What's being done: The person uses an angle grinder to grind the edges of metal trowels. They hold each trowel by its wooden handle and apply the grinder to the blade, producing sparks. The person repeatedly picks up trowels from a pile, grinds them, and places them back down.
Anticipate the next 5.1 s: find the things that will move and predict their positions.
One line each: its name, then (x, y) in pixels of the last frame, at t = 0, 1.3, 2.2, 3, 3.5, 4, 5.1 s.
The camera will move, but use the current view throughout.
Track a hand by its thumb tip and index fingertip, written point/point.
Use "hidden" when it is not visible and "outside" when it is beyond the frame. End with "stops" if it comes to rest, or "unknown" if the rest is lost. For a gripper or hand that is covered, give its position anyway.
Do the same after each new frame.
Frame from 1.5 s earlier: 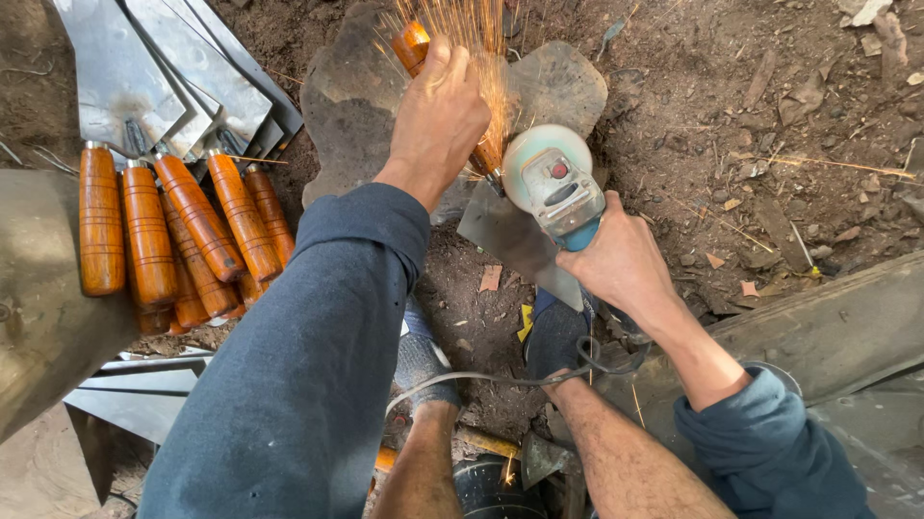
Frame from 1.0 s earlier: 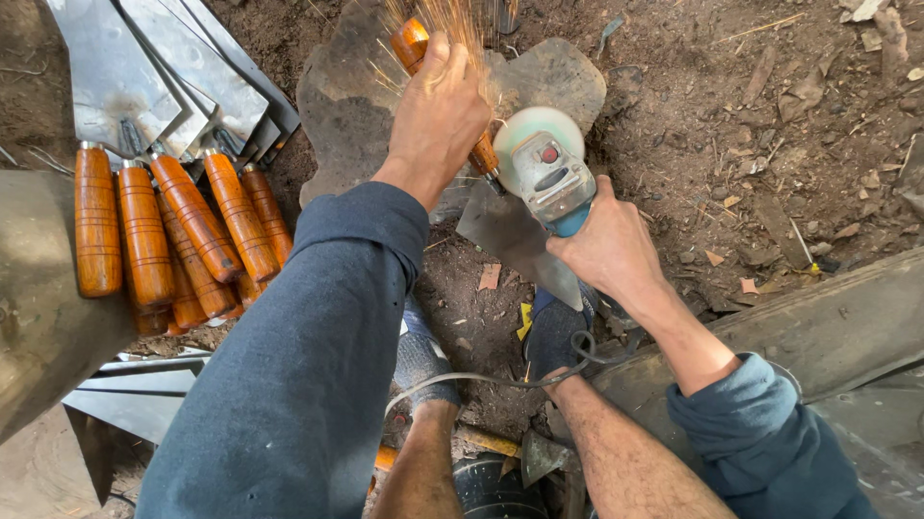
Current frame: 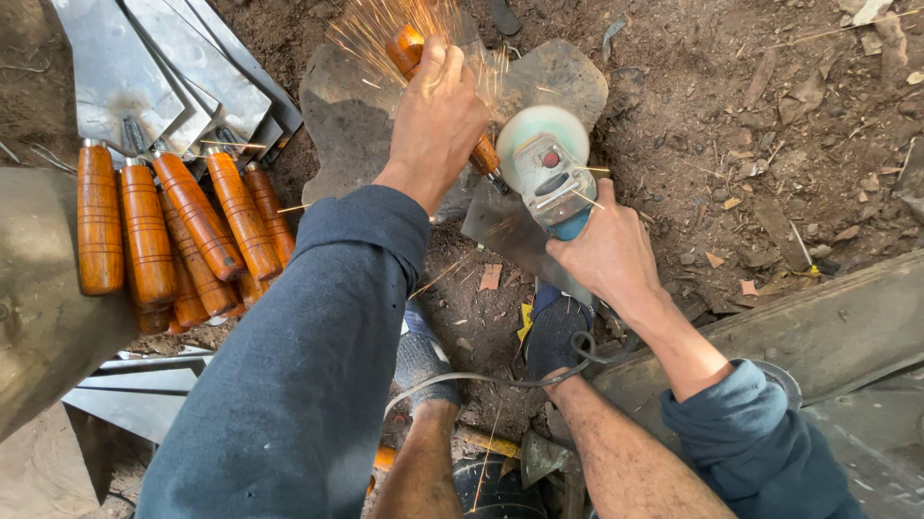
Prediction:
angle grinder: (557, 195) (576, 198) (578, 200) (574, 198) (572, 189) (620, 186) (649, 232)
wooden-handled metal trowel: (494, 176) (497, 170) (496, 171) (494, 169) (498, 169) (469, 241) (159, 505)
left hand: (453, 110)/(450, 100) (444, 121)/(442, 112) (439, 130)/(437, 122) (441, 125)/(440, 118) (441, 124)/(440, 117) (414, 238)/(422, 218) (217, 485)/(217, 496)
right hand: (558, 241)/(601, 189) (568, 242)/(615, 200) (569, 248)/(618, 205) (566, 243)/(610, 202) (561, 233)/(609, 188) (586, 226)/(590, 193) (635, 257)/(631, 220)

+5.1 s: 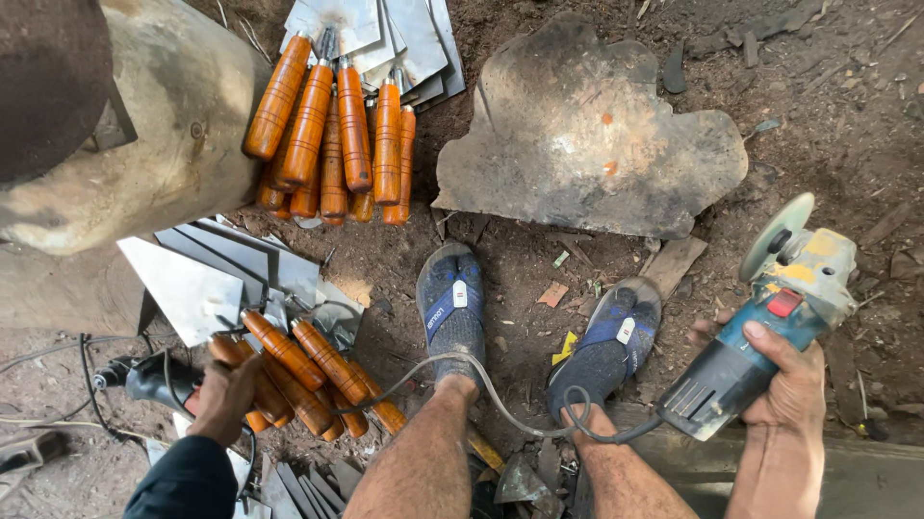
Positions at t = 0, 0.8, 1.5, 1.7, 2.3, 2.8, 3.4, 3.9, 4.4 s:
angle grinder: (772, 314) (808, 323) (686, 299) (672, 297) (672, 286) (674, 278) (684, 265) (698, 255) (699, 253)
wooden-handled metal trowel: (215, 336) (252, 319) (292, 301) stops
wooden-handled metal trowel: (302, 37) outside (594, 257) (593, 259) (597, 260) (595, 256) (596, 254) (598, 253) (603, 250)
left hand: (254, 349)/(245, 359) (424, 9)/outside (617, 325)/(613, 302) (613, 327)/(612, 308) (618, 325)/(618, 305) (617, 324)/(614, 306) (611, 323)/(605, 308) (609, 322)/(608, 301) (614, 322)/(610, 301)
right hand: (750, 329)/(754, 297) (772, 344)/(769, 321) (664, 339)/(705, 316) (654, 335)/(695, 314) (653, 325)/(697, 305) (657, 318)/(702, 293) (666, 306)/(712, 276) (675, 297)/(718, 268) (675, 298)/(722, 272)

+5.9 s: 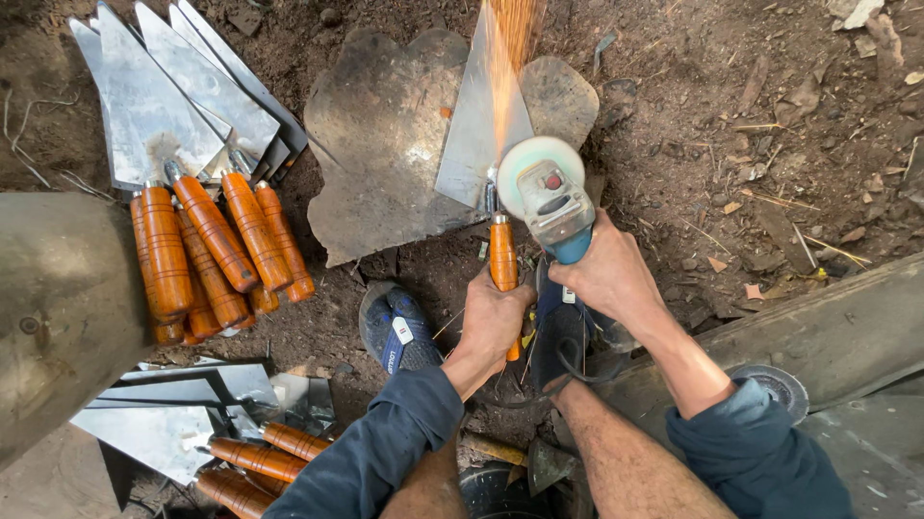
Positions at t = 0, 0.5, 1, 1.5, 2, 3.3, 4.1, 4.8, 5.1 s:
angle grinder: (559, 218) (562, 236) (562, 226) (566, 226) (563, 239) (615, 226) (582, 232) (577, 225) (575, 215)
wooden-handled metal trowel: (500, 219) (498, 222) (497, 222) (500, 217) (501, 216) (493, 199) (507, 185) stops
left hand: (533, 290)/(521, 276) (530, 291)/(519, 277) (530, 293)/(519, 277) (536, 289)/(527, 273) (535, 288)/(525, 265) (428, 184)/(416, 181) (459, 113)/(456, 104) (460, 111)/(456, 100) (463, 109)/(459, 95)
right hand: (554, 265)/(582, 222) (561, 284)/(589, 241) (558, 274)/(586, 230) (559, 277)/(591, 236) (561, 286)/(592, 242) (598, 275)/(603, 233) (574, 281)/(592, 237) (572, 274)/(598, 230) (569, 264)/(595, 219)

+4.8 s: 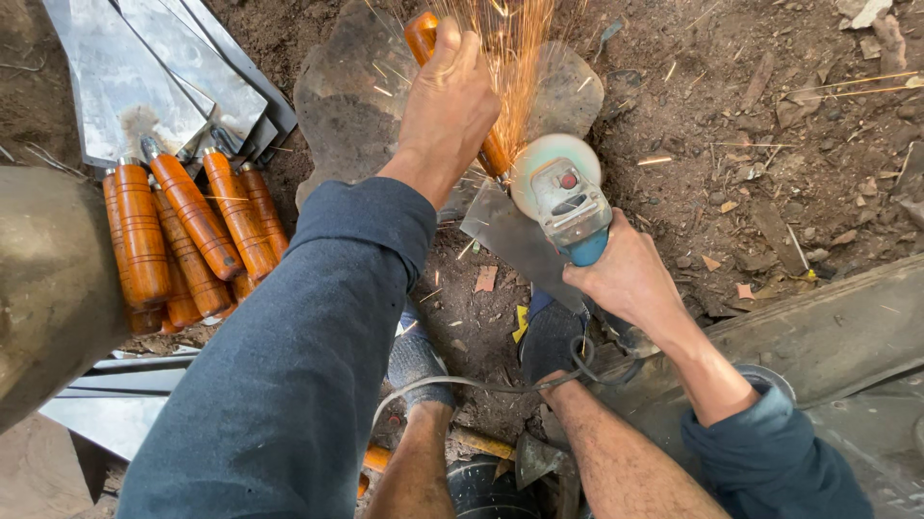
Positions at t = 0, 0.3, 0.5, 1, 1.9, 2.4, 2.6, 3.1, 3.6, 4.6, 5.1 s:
angle grinder: (575, 219) (573, 209) (568, 202) (563, 193) (569, 197) (573, 205) (577, 202) (584, 205) (590, 209) (582, 210) (581, 204)
left hand: (459, 95)/(455, 83) (462, 94)/(458, 78) (460, 98)/(454, 90) (451, 100)/(452, 92) (450, 104)/(451, 88) (454, 109)/(454, 93) (456, 106)/(455, 89) (451, 109)/(449, 97) (447, 112)/(445, 102) (456, 107)/(453, 94) (455, 107)/(453, 93)
right hand: (569, 269)/(595, 225) (567, 259)/(593, 214) (564, 254)/(593, 208) (558, 247)/(592, 199) (559, 248)/(599, 206) (563, 252)/(599, 209) (568, 245)/(605, 209) (571, 252)/(608, 215) (576, 256)/(615, 222) (570, 255)/(607, 217) (570, 249)/(609, 210)

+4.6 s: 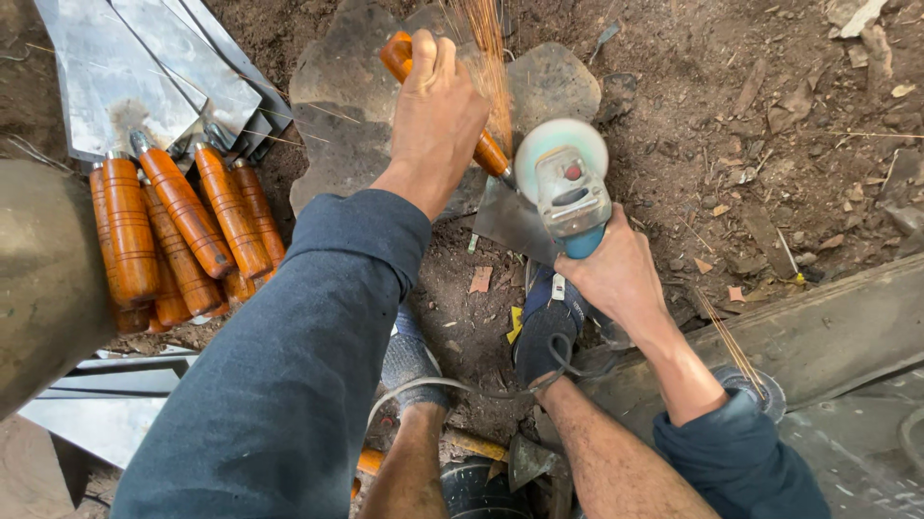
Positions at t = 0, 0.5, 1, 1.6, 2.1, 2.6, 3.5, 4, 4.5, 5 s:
angle grinder: (575, 211) (574, 205) (570, 195) (647, 234) (619, 233) (627, 237) (627, 234) (577, 249) (580, 232) (579, 234)
wooden-handled metal trowel: (507, 174) (508, 175) (510, 176) (336, 402) outside outside (150, 469) stops
wooden-handled metal trowel: (117, 156) (117, 156) (117, 156) (117, 156) (117, 156) (117, 156) (511, 205) (500, 225) (513, 223) (510, 221)
left hand: (449, 106)/(445, 94) (448, 106)/(446, 92) (457, 105)/(451, 90) (300, 463)/(288, 431) outside (144, 342)/(107, 338) (529, 288)/(506, 258) (544, 293)/(530, 278) (546, 294)/(541, 279) (540, 294)/(530, 273)
right hand: (562, 255)/(598, 217) (563, 250)/(601, 210) (557, 241)/(594, 198) (616, 255)/(628, 217) (598, 254)/(605, 224) (600, 255)/(607, 220) (599, 284)/(605, 245) (571, 290)/(604, 255) (568, 279)/(607, 239) (571, 281)/(607, 241)

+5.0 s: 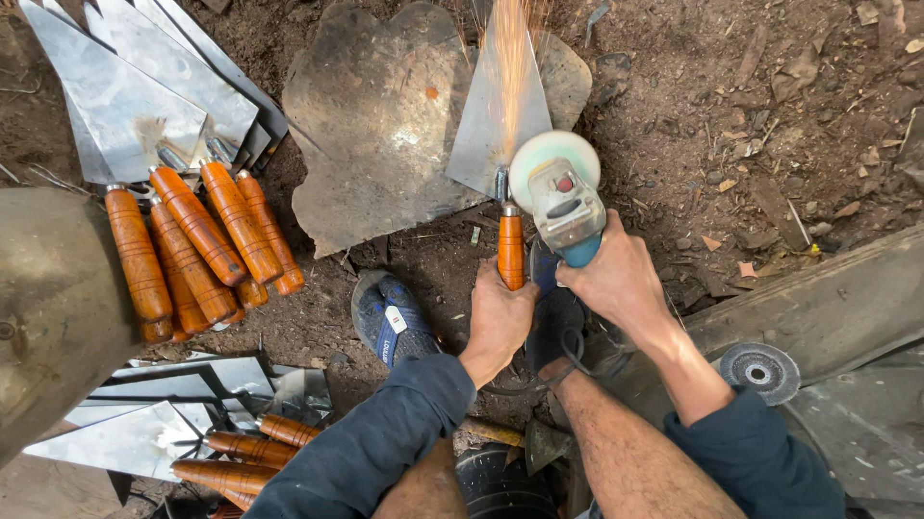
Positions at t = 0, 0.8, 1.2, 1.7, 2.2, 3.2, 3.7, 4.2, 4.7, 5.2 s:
angle grinder: (569, 221) (562, 201) (572, 179) (573, 187) (576, 203) (581, 210) (568, 232) (581, 216) (581, 211) (643, 194)
wooden-handled metal trowel: (510, 212) (503, 212) (500, 213) (501, 209) (505, 208) (503, 206) (501, 207) (504, 204) (505, 206) (480, 195)
left hand: (534, 284)/(524, 264) (514, 289)/(504, 264) (504, 295)/(494, 266) (511, 293)/(499, 261) (520, 290)/(510, 267) (526, 287)/(518, 270) (528, 285)/(518, 268) (528, 284)/(518, 264) (528, 284)/(516, 266) (452, 279)/(434, 246)
right hand: (563, 269)/(599, 226) (563, 249)/(595, 201) (561, 233)/(595, 187) (560, 243)/(582, 200) (562, 256)/(585, 213) (571, 265)/(599, 221) (566, 276)/(595, 234) (570, 265)/(596, 225) (569, 260)/(595, 217) (613, 250)/(619, 215)

